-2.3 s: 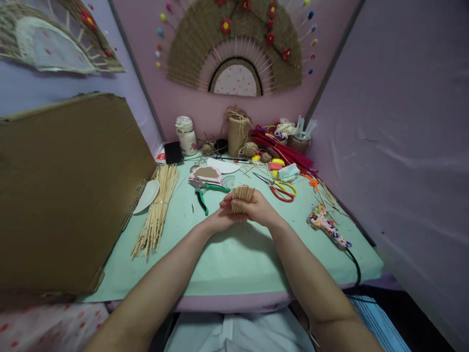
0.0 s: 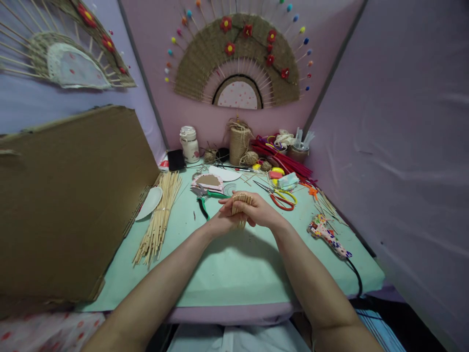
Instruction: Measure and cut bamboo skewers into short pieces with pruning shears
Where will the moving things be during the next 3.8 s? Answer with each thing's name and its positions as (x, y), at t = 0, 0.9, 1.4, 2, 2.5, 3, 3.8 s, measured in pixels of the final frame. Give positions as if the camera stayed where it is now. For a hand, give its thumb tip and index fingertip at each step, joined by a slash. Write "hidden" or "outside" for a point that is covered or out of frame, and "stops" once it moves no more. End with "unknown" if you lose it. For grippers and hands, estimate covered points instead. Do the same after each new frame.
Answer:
green-handled pruning shears: (204, 198) (204, 198) (242, 192) (307, 183) (310, 200) (276, 203) (265, 201)
right hand: (230, 202)/(225, 212) (207, 201)/(211, 196) unknown

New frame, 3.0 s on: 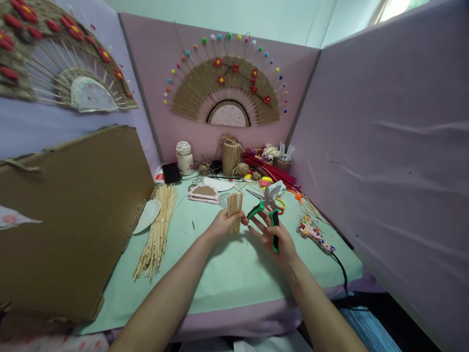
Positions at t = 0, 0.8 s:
green-handled pruning shears: (269, 208) (259, 208)
right hand: (266, 228)/(264, 217) (257, 229)/(252, 209)

